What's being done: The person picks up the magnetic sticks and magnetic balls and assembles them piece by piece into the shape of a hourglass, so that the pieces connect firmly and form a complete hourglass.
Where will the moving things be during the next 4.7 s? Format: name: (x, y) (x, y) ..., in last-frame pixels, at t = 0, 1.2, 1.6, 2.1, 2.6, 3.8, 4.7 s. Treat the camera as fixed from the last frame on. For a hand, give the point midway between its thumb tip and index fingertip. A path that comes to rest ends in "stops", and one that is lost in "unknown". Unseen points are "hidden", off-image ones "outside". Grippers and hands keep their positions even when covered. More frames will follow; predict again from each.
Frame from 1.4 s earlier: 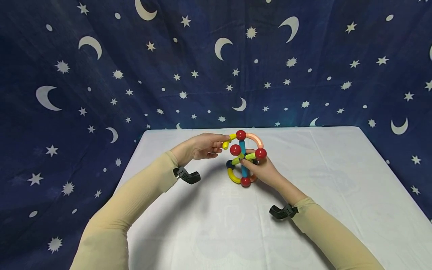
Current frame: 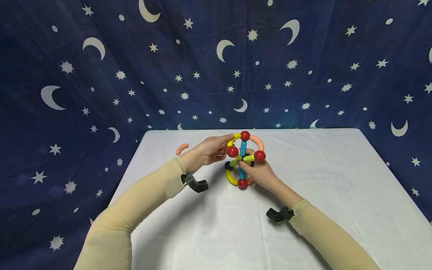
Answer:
yellow curved magnetic stick: (233, 139) (235, 137) (236, 137) (241, 138) stops
peach curved magnetic stick: (181, 148) (181, 148) (181, 148) (181, 148) (182, 148) (211, 148) (216, 150)
left hand: (235, 139) (241, 168) (237, 165) (217, 157) (181, 150) (214, 150) (219, 153)

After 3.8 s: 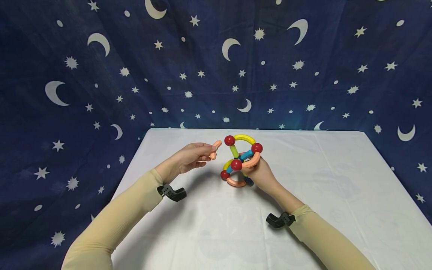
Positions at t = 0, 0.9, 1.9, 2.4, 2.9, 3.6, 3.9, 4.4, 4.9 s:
peach curved magnetic stick: (215, 148) (220, 150) (227, 150) (227, 150) (226, 150) (225, 148) (224, 145) (226, 141) (226, 141)
left hand: (218, 150) (223, 153) (233, 158) (238, 163) (237, 163) (233, 160) (230, 157) (228, 151) (227, 150)
right hand: (242, 162) (242, 163) (241, 162) (240, 162) (240, 162) (259, 150) (256, 139) stops

